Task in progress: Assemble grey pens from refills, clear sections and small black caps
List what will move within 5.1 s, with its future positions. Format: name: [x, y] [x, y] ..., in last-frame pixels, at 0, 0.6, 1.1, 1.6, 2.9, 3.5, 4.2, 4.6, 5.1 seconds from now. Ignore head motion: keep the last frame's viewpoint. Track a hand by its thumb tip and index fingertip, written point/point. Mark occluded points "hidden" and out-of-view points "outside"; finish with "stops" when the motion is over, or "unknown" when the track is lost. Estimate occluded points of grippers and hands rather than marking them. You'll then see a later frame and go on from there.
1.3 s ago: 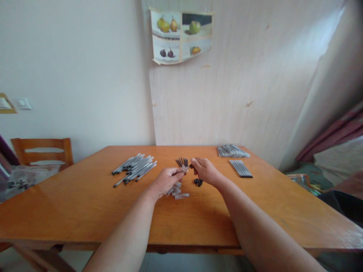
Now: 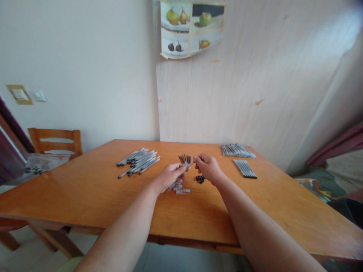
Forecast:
grey pen barrel: [179, 174] [181, 172] [181, 172] [181, 171] [179, 164] [175, 160] stops
small black cap: hidden hidden hidden hidden [184, 151] [173, 146] [163, 149] stops
clear pen tip section: [187, 191] [187, 191] [187, 191] [187, 191] [187, 191] [185, 190] [187, 173] [186, 171] [185, 167]
left hand: [188, 168]/[187, 172] [190, 170]/[189, 172] [188, 169]/[190, 174] [190, 171]/[188, 173] [183, 164]/[183, 167] [177, 159]/[177, 160] [176, 158]/[173, 159] [177, 158]/[175, 160] [178, 158]/[176, 160]
right hand: [194, 158]/[196, 165] [194, 157]/[196, 165] [194, 156]/[196, 164] [193, 158]/[195, 166] [192, 165]/[194, 169] [191, 191]/[188, 190] [187, 175]/[188, 179] [186, 174]/[188, 177] [186, 170]/[187, 172]

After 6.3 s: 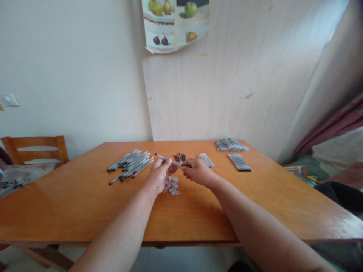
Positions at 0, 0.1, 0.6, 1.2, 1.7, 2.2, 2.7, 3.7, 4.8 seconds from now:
grey pen barrel: [168, 161] [169, 161] [169, 159] [170, 160] [177, 164] [187, 147] [215, 138] [250, 161] [248, 161]
left hand: [173, 159]/[171, 162] [173, 159]/[171, 162] [171, 157]/[169, 159] [170, 158]/[168, 158] [172, 166]/[175, 162] [169, 161]/[167, 154] [162, 161]/[160, 158] [161, 160]/[160, 160] [160, 160]/[159, 161]
right hand: [182, 169]/[184, 172] [182, 168]/[183, 172] [182, 167]/[183, 170] [183, 162]/[185, 165] [180, 166]/[183, 171] [196, 154]/[196, 159] [220, 144]/[218, 148] [255, 168]/[255, 169] [254, 168]/[251, 167]

